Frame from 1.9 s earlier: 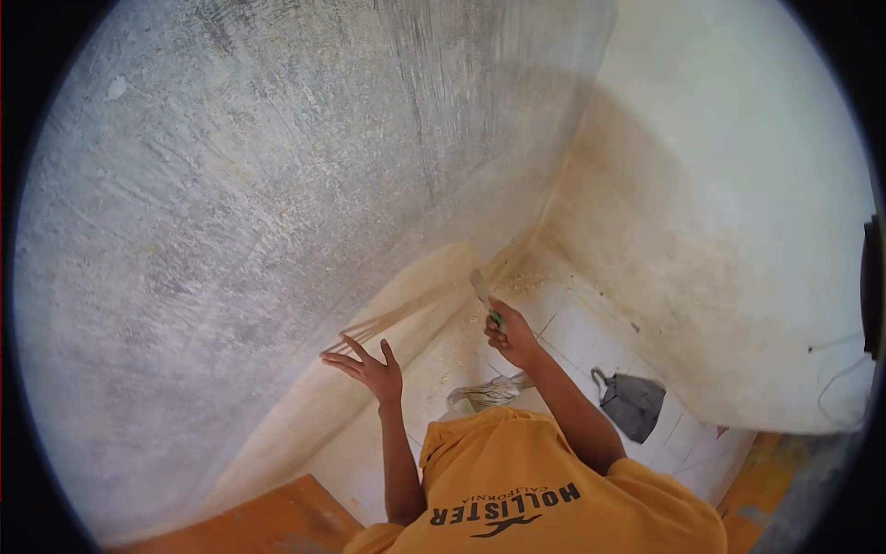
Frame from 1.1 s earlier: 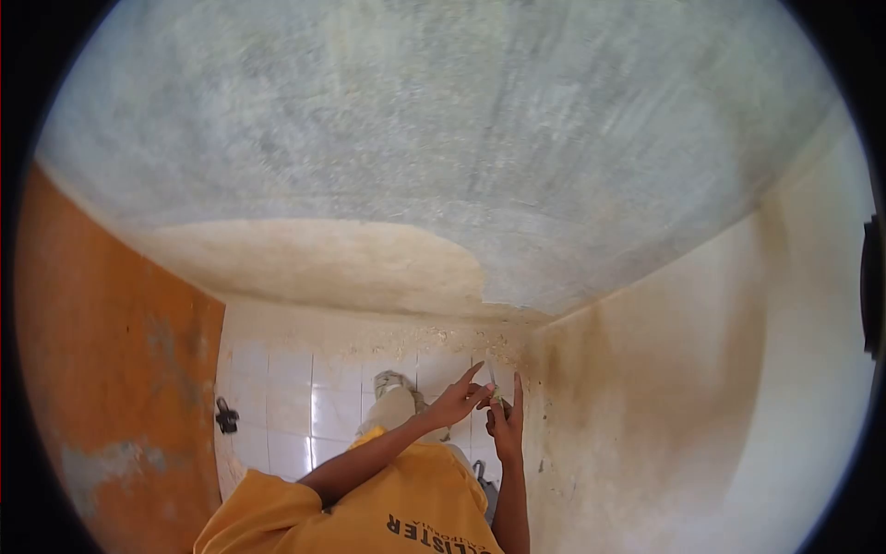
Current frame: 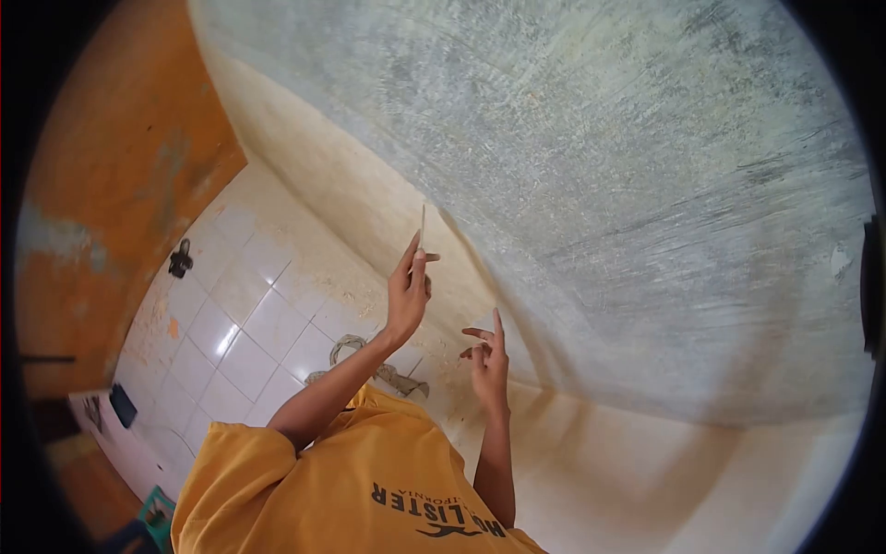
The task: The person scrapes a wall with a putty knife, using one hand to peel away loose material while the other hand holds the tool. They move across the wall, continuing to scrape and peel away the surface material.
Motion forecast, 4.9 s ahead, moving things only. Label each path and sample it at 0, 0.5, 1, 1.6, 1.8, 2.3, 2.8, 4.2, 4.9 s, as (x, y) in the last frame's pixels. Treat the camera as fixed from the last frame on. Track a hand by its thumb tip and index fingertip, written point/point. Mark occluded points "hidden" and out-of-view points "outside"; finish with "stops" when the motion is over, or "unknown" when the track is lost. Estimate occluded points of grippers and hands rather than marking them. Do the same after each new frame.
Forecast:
putty knife with green handle: (421, 247) (477, 280) (457, 253) (431, 228) stops
left hand: (422, 253)/(419, 233) (482, 288)/(473, 262) (460, 261)/(450, 238) (438, 239)/(429, 218) (427, 230)/(417, 209) (436, 240)/(427, 220) stops
right hand: (477, 345)/(498, 311) (522, 344)/(529, 306) (519, 316)/(526, 284) (501, 273)/(503, 250) (510, 285)/(513, 263) (504, 264)/(500, 245) (528, 291)/(527, 273) (493, 301)/(490, 284) (495, 274)/(494, 256)

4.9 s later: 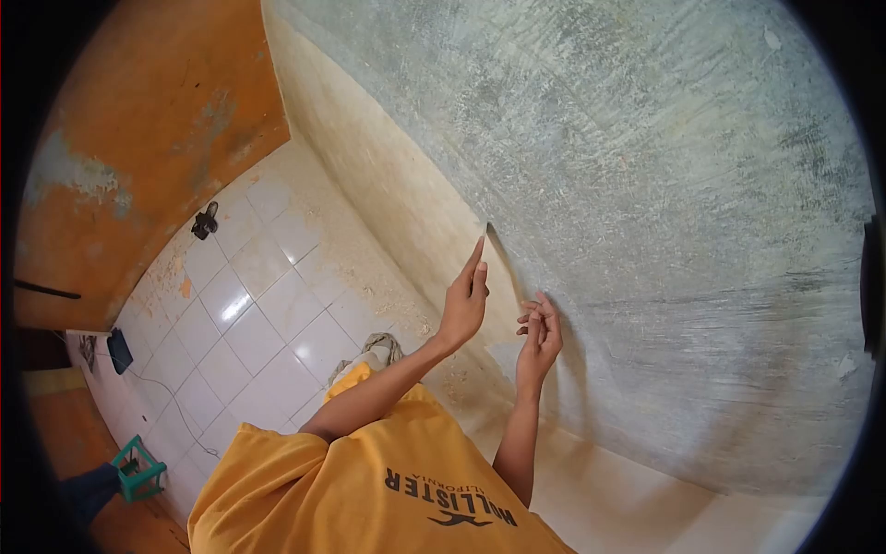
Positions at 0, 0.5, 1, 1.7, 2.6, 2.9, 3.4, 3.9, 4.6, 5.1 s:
putty knife with green handle: (480, 253) (477, 250) (481, 256) (487, 262) (477, 249) (472, 243) (477, 249) (458, 226) (443, 204) (439, 202)
left hand: (486, 267)/(481, 242) (482, 262)/(477, 241) (490, 271)/(483, 246) (489, 271)/(484, 246) (484, 262)/(477, 235) (479, 255)/(472, 229) (478, 256)/(471, 230) (467, 239)/(459, 214) (454, 217)/(448, 198) (449, 212)/(442, 194)

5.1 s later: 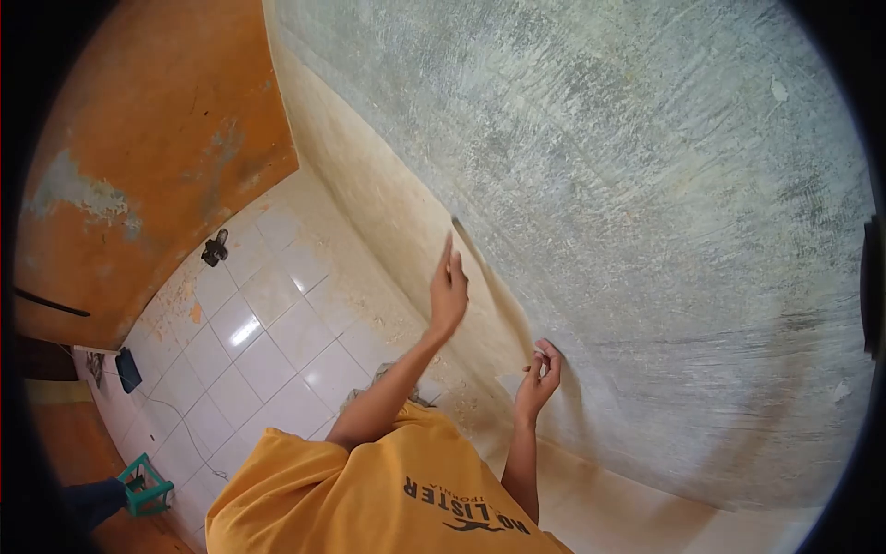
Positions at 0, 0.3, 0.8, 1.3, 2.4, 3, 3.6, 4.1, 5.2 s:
putty knife with green handle: (450, 247) (478, 283) (487, 295) (518, 332) (529, 346) (534, 352) (524, 344) (526, 342) (523, 336)
left hand: (460, 257)/(452, 238) (486, 297)/(477, 272) (494, 308)/(486, 287) (527, 342)/(516, 314) (538, 356)/(527, 332) (543, 361)/(532, 336) (532, 354)/(521, 329) stops
right hand: (540, 355)/(542, 343) (543, 354)/(544, 340) (550, 379)/(554, 365) (556, 385)/(557, 370) (572, 399)/(572, 384) (571, 400)/(571, 385) (561, 397)/(559, 384) (558, 395)/(556, 383) (550, 389)/(548, 378)

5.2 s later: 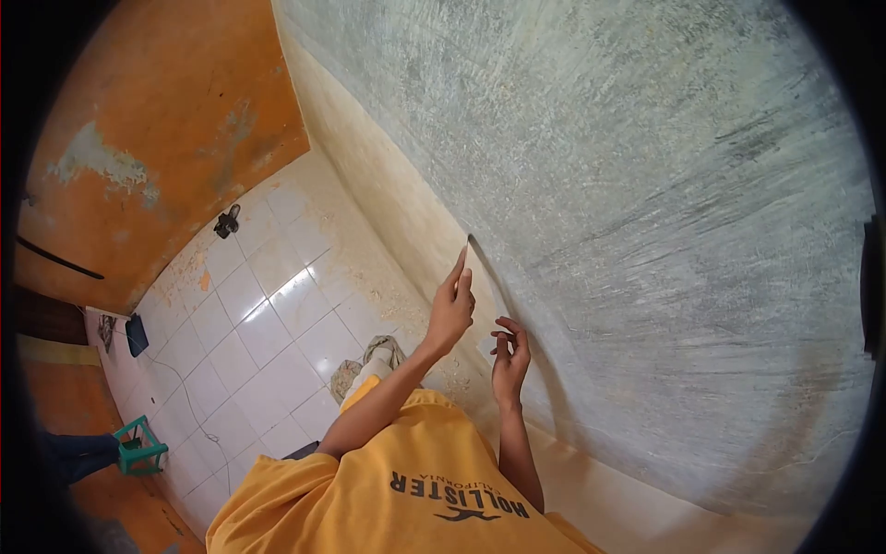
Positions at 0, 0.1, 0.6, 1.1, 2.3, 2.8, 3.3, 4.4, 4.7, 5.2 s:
putty knife with green handle: (462, 263) (462, 263) (437, 274) (384, 294) (494, 307) (491, 305) (483, 291) (482, 290) (469, 273) (466, 265)
left hand: (471, 273)/(468, 253) (470, 274)/(465, 253) (428, 274)/(437, 264) (368, 274)/(378, 260) (358, 276)/(375, 278) (382, 234)/(395, 232) (404, 182)/(399, 137) (409, 191)/(414, 139) stops
right hand: (502, 334)/(501, 321) (502, 330)/(501, 317) (477, 320)/(473, 310) (389, 297)/(389, 291) (489, 322)/(493, 308) (479, 323)/(492, 308) (465, 305)/(476, 291) (470, 306)/(484, 292) (458, 288)/(472, 274) (456, 279)/(468, 266)

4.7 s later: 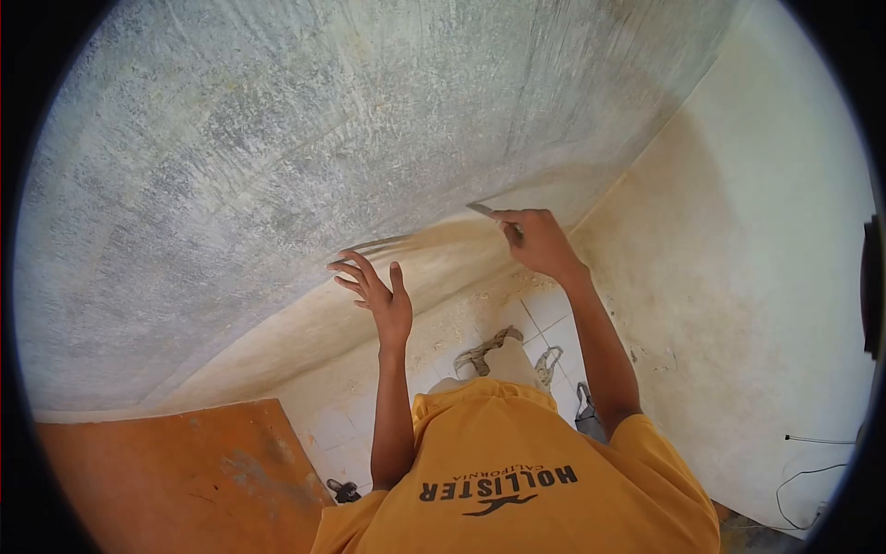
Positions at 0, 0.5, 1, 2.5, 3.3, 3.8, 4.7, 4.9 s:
putty knife with green handle: (496, 216) (489, 216) (492, 220) (469, 230) (479, 225) (485, 224) (506, 215) (508, 221)
left hand: (394, 264)/(346, 248) (397, 263)/(344, 247) (400, 268)/(342, 253) (408, 267)/(350, 254) (412, 261)/(352, 252) (409, 271)/(353, 256) (419, 290)/(374, 267) (421, 284)/(374, 263)
right hand: (509, 228)/(496, 213) (503, 228)/(490, 215) (506, 235)/(494, 222) (478, 242)/(468, 231) (487, 234)/(477, 224) (496, 236)/(489, 227) (516, 229)/(506, 220) (515, 232)/(507, 222)

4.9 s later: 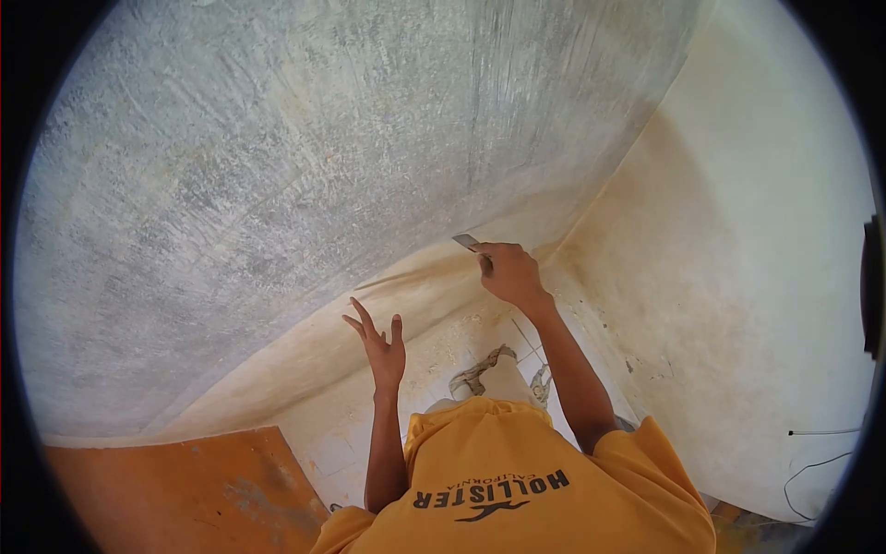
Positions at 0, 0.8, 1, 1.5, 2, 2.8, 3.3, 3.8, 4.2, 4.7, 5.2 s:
putty knife with green handle: (478, 249) (473, 248) (477, 243) (508, 251) (458, 262) (464, 250) (459, 254) (468, 257) (463, 263) (453, 262) (470, 276)
left hand: (397, 316)/(352, 297) (403, 322)/(353, 306) (397, 324)/(349, 310) (391, 322)/(341, 311) (389, 318)/(342, 307) (378, 320)/(332, 314) (380, 319)/(335, 310) (380, 310)/(343, 303) (365, 315)/(341, 307) (380, 300)/(336, 292) (377, 298)/(337, 292)
right hand: (485, 260)/(477, 251) (484, 259)/(475, 248) (484, 253)/(479, 241) (505, 258)/(494, 244) (465, 268)/(458, 258) (468, 255)/(460, 243) (465, 268)/(457, 254) (476, 266)/(468, 250) (464, 264)/(464, 251) (453, 261)/(453, 249) (473, 274)/(470, 263)

